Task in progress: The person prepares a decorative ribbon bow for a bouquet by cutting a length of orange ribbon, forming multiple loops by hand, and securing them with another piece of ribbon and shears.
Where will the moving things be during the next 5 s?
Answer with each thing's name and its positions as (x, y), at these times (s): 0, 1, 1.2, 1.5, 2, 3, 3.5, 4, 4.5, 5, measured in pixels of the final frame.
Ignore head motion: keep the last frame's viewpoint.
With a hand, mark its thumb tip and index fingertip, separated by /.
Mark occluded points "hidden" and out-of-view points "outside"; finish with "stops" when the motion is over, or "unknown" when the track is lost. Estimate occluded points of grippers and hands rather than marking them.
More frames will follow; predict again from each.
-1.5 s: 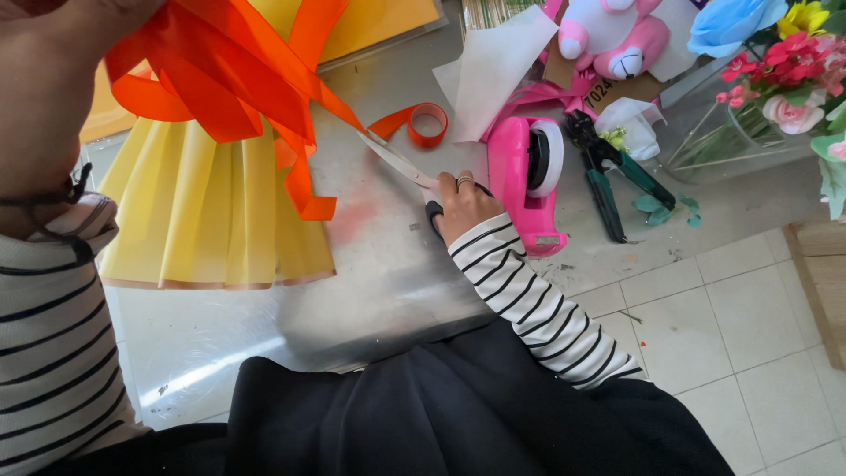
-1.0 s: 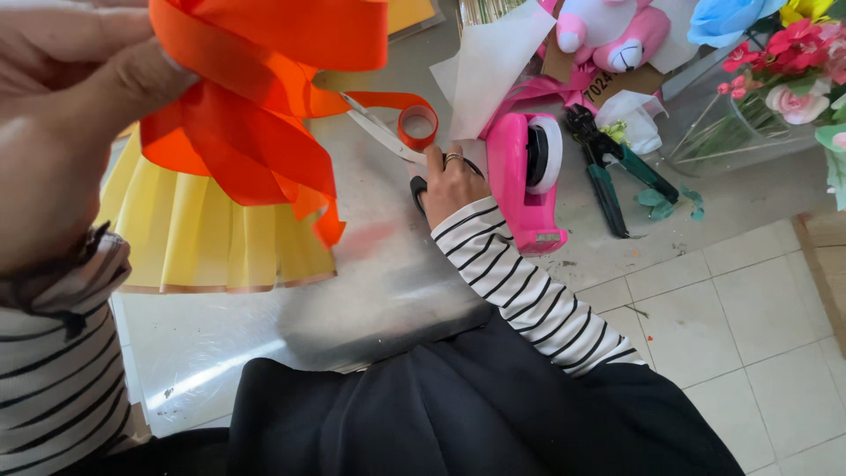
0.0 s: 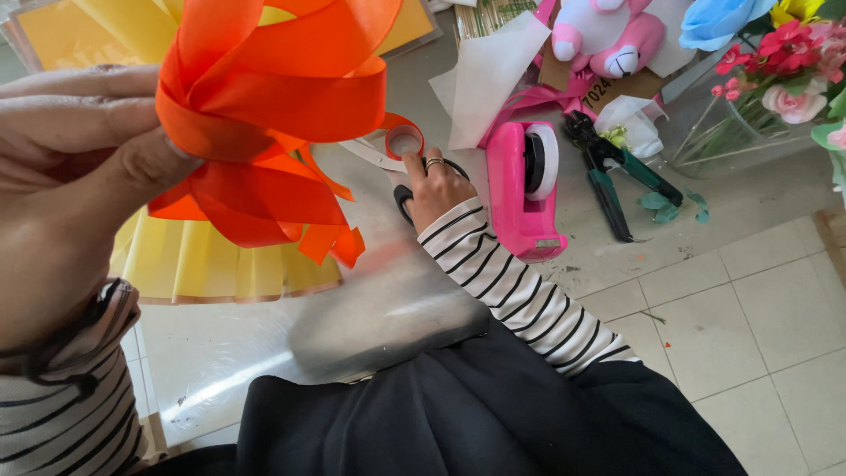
orange ribbon bow: (258, 126) (326, 168) (391, 213) (422, 239) (405, 222) (422, 220) (424, 222) (420, 222) (423, 227) (430, 220)
black-handled scissors: (400, 167) (431, 237) (414, 262) stops
left hand: (200, 129)/(229, 101) (302, 183)/(305, 165) (373, 233)/(384, 218) (395, 254)/(409, 246) (373, 253)/(387, 243) (406, 235)/(408, 236) (409, 239)/(419, 236) (402, 243)/(408, 236) (402, 248)/(410, 243) (406, 230)/(408, 220)
right hand: (428, 201)/(416, 170) (442, 261)/(444, 241) (408, 270)/(393, 214) (421, 262)/(420, 236) (425, 256)/(429, 233) (425, 238)/(419, 241) (428, 245)/(417, 223) (437, 236)/(434, 213) (434, 245)/(428, 224) (440, 236)/(441, 235)

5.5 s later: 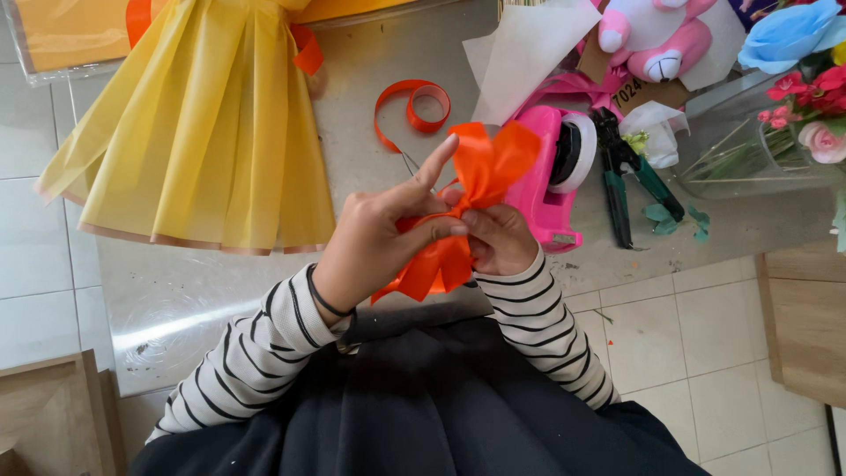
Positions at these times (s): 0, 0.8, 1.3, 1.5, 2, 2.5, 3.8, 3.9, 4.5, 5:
orange ribbon bow: (460, 212) (409, 304) (428, 259) (417, 284) (304, 293) (274, 278) (385, 265) (382, 262) (390, 236) (385, 243)
left hand: (464, 235)/(457, 151) (449, 284)/(440, 318) (130, 83)/(154, 71) (461, 312)/(432, 192) (333, 271)/(325, 307) (275, 248)/(285, 289) (386, 263)/(386, 273) (376, 255)/(380, 262) (406, 263)/(387, 249) (393, 255)/(385, 238)
right hand: (462, 221)/(470, 228) (501, 262)/(491, 267) (504, 259)/(488, 259) (469, 287)/(436, 283) (540, 247)/(531, 215) (588, 219)/(597, 177) (400, 243)/(399, 258) (392, 241)/(396, 254) (402, 221)/(409, 221) (401, 248)/(401, 241)

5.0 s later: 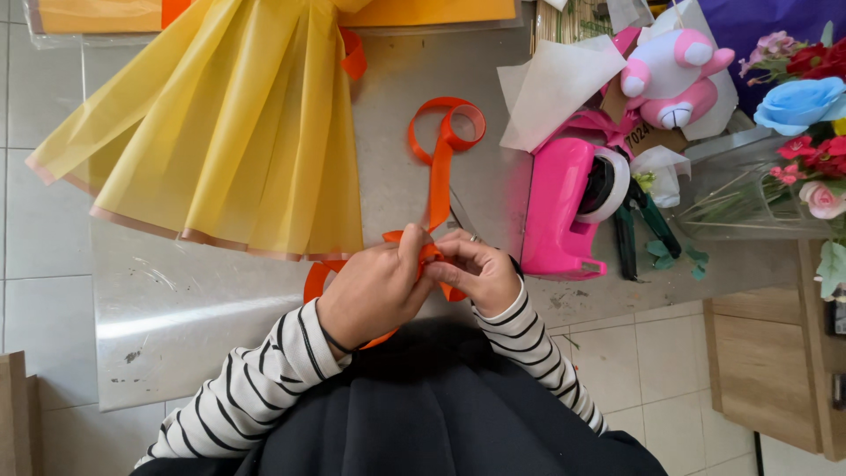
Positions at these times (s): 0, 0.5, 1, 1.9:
orange ribbon bow: (420, 262) (412, 283) (405, 287) (407, 293)
left hand: (431, 275)/(426, 257) (444, 281)/(451, 242) (448, 276)/(460, 230) (443, 270)/(448, 273)
right hand: (435, 268)/(431, 261) (453, 280)/(465, 243) (454, 271)/(437, 258) (467, 247)/(461, 247)

